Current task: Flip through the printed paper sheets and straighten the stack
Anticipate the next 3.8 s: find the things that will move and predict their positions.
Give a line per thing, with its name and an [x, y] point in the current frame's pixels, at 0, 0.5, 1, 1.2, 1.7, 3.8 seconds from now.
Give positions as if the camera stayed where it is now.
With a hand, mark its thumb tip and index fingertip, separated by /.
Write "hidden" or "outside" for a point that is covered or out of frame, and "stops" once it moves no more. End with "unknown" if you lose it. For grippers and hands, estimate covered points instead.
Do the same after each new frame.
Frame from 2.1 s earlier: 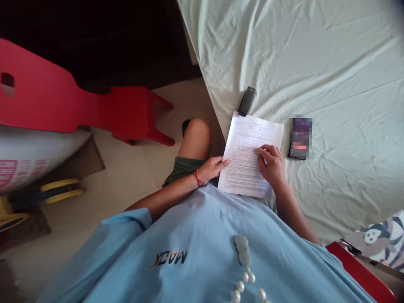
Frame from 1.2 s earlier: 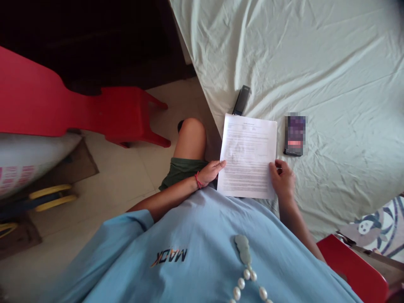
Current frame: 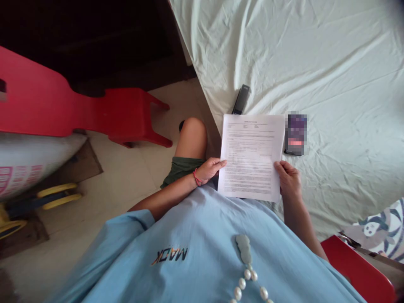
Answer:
stack of printed paper sheets: [252, 157] [263, 154] [246, 144] [248, 145] [249, 144] [248, 140]
right hand: [275, 162]/[273, 167] [285, 166]/[282, 170] [271, 152]/[270, 155] [272, 153]/[273, 157] [276, 153]/[277, 155] [273, 164]/[275, 167]

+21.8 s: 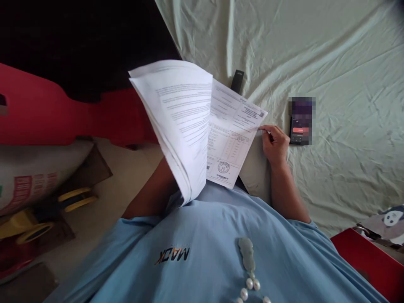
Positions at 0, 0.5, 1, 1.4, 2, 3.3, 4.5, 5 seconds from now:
stack of printed paper sheets: [199, 129] [225, 134] [238, 130] [252, 125] [245, 140] [243, 145] [242, 147] [240, 154]
right hand: [264, 131]/[258, 131] [271, 126]/[263, 128] [308, 137]/[282, 122] [270, 141]/[267, 139] [266, 144]/[260, 146] [257, 98]/[253, 100] [244, 93]/[246, 105] [235, 104]/[241, 114]

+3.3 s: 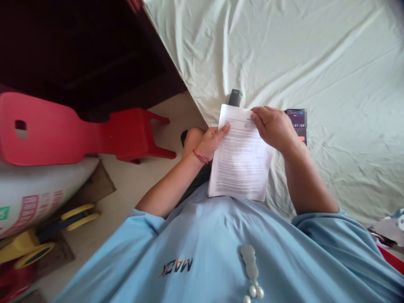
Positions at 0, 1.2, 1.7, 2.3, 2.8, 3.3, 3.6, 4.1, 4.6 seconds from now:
stack of printed paper sheets: [243, 155] [243, 156] [241, 163] stops
left hand: [232, 123]/[236, 133] [233, 119]/[233, 130] [222, 133]/[224, 141] [227, 129]/[224, 140] [225, 131]/[223, 140] [224, 129]/[222, 140] [224, 130]/[223, 140] [223, 131]/[222, 140] [218, 136]/[219, 146]
right hand: [253, 112]/[249, 114] [241, 108]/[244, 118] [233, 118]/[239, 126] [237, 117]/[236, 124] [239, 116]/[237, 122] [241, 117]/[227, 107] [242, 123]/[226, 113] [240, 121]/[226, 112] [248, 151]/[240, 146]

